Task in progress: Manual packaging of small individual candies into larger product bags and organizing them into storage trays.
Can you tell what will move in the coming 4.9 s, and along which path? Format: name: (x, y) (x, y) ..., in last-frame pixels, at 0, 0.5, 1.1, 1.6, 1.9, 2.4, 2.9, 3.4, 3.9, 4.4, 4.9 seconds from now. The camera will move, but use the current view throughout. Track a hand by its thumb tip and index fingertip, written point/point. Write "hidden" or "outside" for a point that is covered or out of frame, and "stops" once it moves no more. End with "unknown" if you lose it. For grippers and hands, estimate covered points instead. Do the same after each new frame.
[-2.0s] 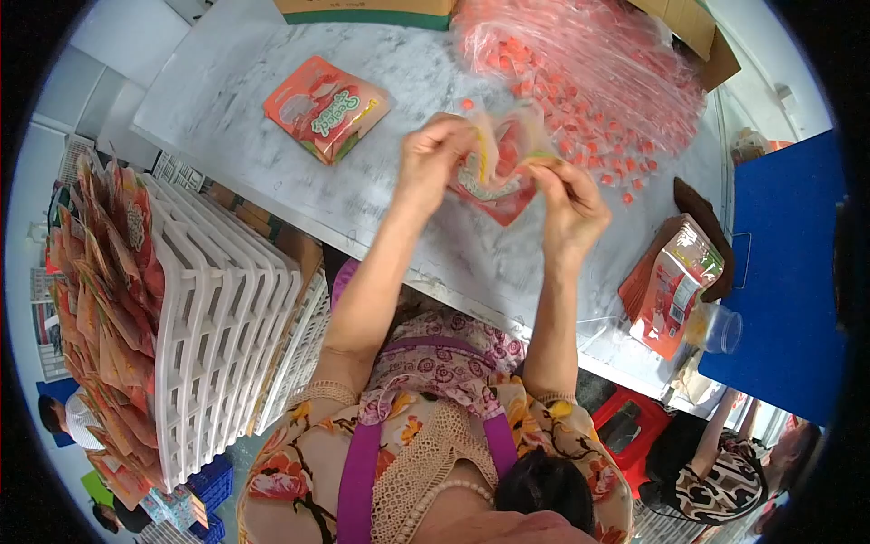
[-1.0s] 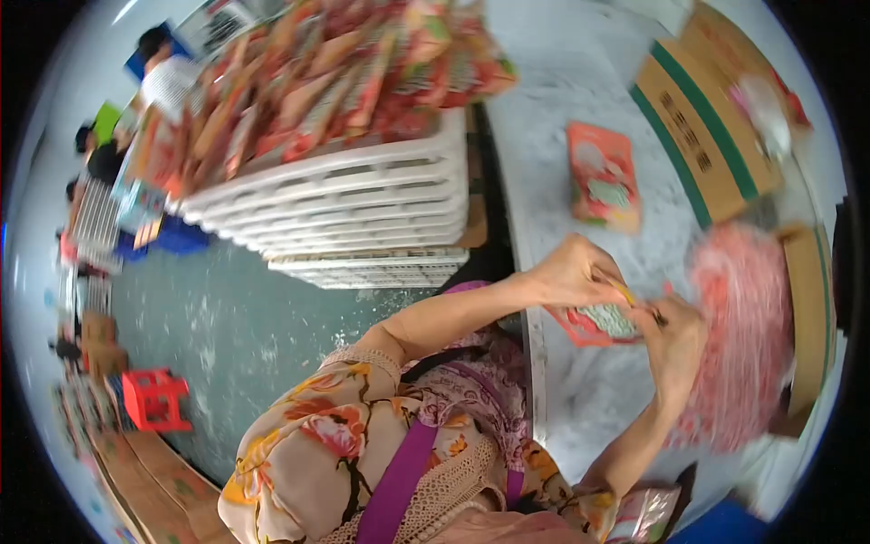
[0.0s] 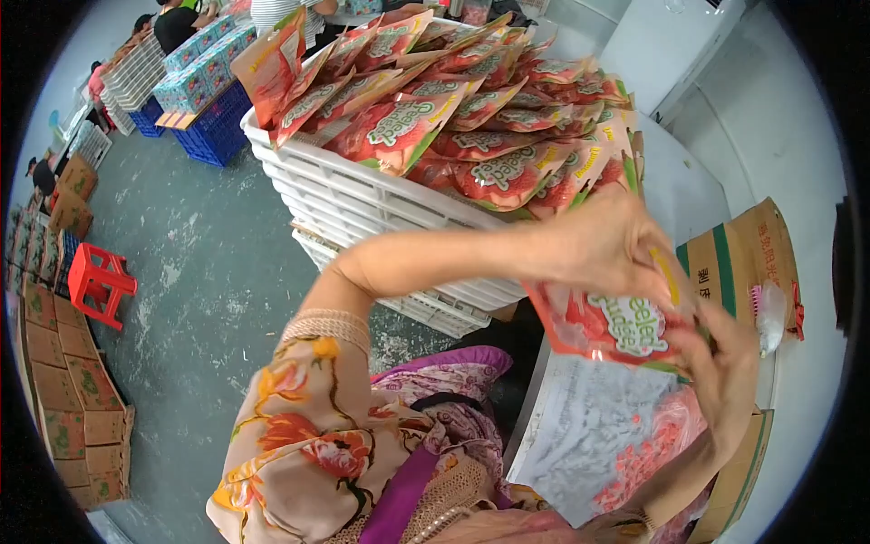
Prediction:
red printed candy pouch: (614, 316) (537, 134) (459, 97) hidden hidden hidden hidden hidden hidden hidden hidden
handful of wrapped red candies: hidden hidden hidden hidden hidden (553, 480) (560, 481) (534, 493) (521, 499) stops
left hand: (661, 308)/(665, 273) (379, 103)/(393, 82) (393, 108)/(410, 74) (552, 314)/(569, 310) (599, 350)/(619, 349) (577, 437)/(594, 439) (561, 466)/(579, 473) (571, 474)/(576, 489) (529, 489)/(543, 496) (561, 480)/(574, 484) (549, 472)/(560, 472)
right hand: (673, 330)/(681, 313) (612, 123)/(598, 108) (486, 96)/(475, 101) (645, 365)/(658, 353) (607, 510)/(616, 509) (570, 519)/(573, 513) (532, 496)/(558, 502) (524, 503)/(543, 501) (500, 508)/(525, 517) (504, 518)/(520, 521) (532, 526)/(541, 524)

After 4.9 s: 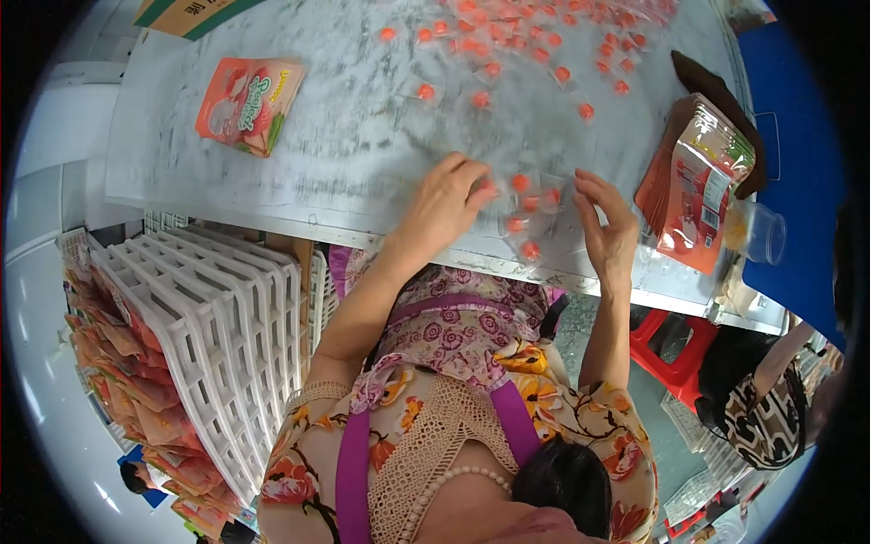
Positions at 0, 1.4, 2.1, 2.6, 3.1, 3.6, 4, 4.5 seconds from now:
handful of wrapped red candies: (525, 209) (478, 176) (478, 193) (478, 193) (468, 178) (481, 166) (452, 160) (430, 177)
left hand: (476, 181)/(477, 161) (424, 167)/(428, 127) (432, 43)/(414, 32) (435, 94)/(423, 81) (435, 142)/(432, 108) (477, 154)/(478, 115) (447, 117)/(448, 103) (409, 175)/(413, 137)
right hand: (580, 197)/(580, 180) (468, 162)/(445, 107) (548, 106)/(552, 69) (511, 117)/(515, 69) (478, 169)/(483, 107) (459, 218)/(506, 124) (429, 197)/(456, 112) (435, 180)/(432, 139)

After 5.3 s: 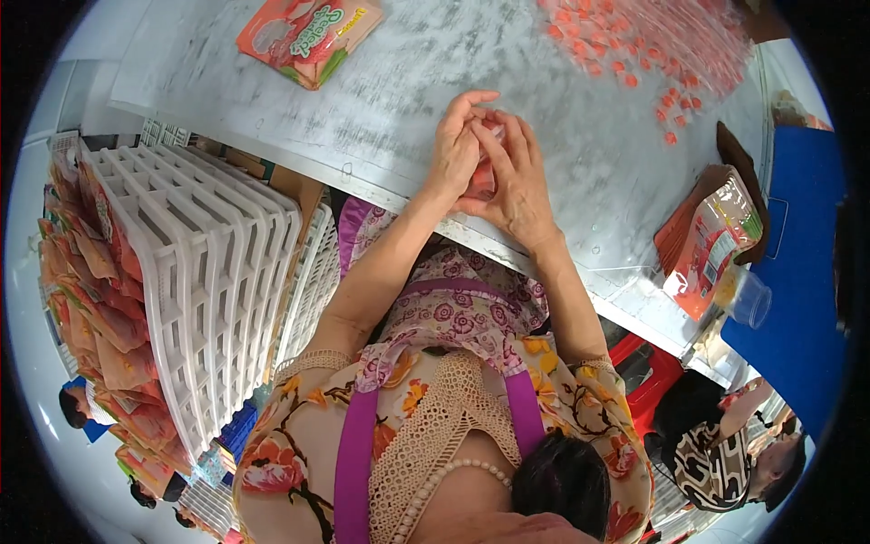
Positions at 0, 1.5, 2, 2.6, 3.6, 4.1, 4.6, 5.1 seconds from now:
red printed candy pouch: (310, 34) (310, 34) (310, 34) (310, 34) (365, 45) (370, 43) (382, 47) (367, 42)
handful of wrapped red candies: (483, 163) (480, 155) (489, 155) (487, 146) (446, 116) (434, 110) (438, 121) (430, 111)
stack of empty red pouches: (309, 38) (309, 38) (309, 38) (309, 38) (286, 35) (299, 15) stops
left hand: (482, 122)/(495, 98) (456, 170)/(470, 137) (467, 166)/(474, 141) (441, 153)/(448, 140) (395, 80)/(381, 95) (399, 80)/(389, 83) (402, 81)/(401, 77) (402, 80)/(405, 77)
right hand: (456, 209)/(475, 125) (475, 157)/(481, 129) (468, 173)/(478, 126) (460, 182)/(456, 135) (439, 119)/(416, 92) (436, 118)/(421, 92) (442, 119)/(423, 86) (435, 110)/(424, 74)

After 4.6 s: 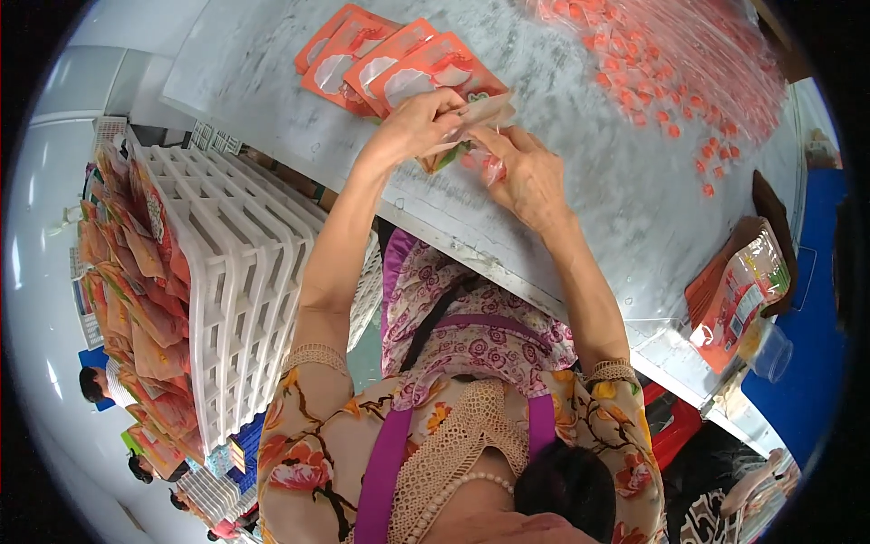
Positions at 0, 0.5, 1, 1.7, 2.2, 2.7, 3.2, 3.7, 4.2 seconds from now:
red printed candy pouch: (440, 84) (428, 77) (430, 55) (460, 73) (461, 77) (466, 103) (436, 101) (457, 81) (461, 82)
handful of wrapped red candies: (491, 165) (485, 154) (483, 165) (479, 147) (570, 151) (573, 99) (541, 105) (529, 123) (518, 110)
left hand: (459, 122)/(458, 118) (459, 121)/(462, 118) (438, 100)/(445, 94) (453, 100)/(458, 93) (462, 91)/(468, 86) (497, 90)/(509, 79) (497, 87)/(506, 80) (507, 89)/(509, 80) (503, 85)/(508, 71)
right hand: (496, 163)/(479, 130) (489, 155)/(481, 118) (494, 169)/(486, 146) (494, 156)/(486, 127) (539, 157)/(533, 113) (559, 69)/(573, 66) (538, 87)/(536, 82) (527, 110)/(524, 96) (534, 110)/(528, 89)

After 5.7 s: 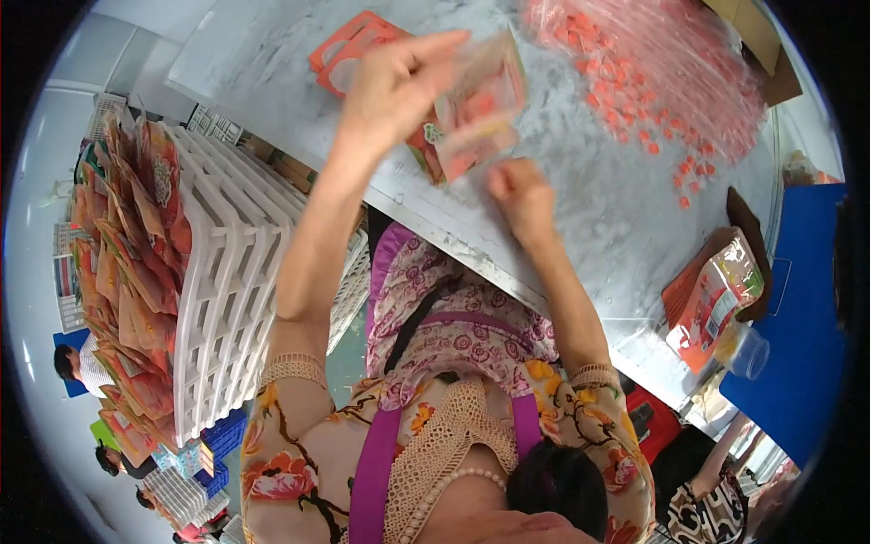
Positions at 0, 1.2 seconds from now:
red printed candy pouch: (478, 103) (512, 113)
left hand: (451, 68)/(462, 39) (475, 95)/(478, 93)
right hand: (498, 176)/(504, 166) (572, 124)/(570, 119)

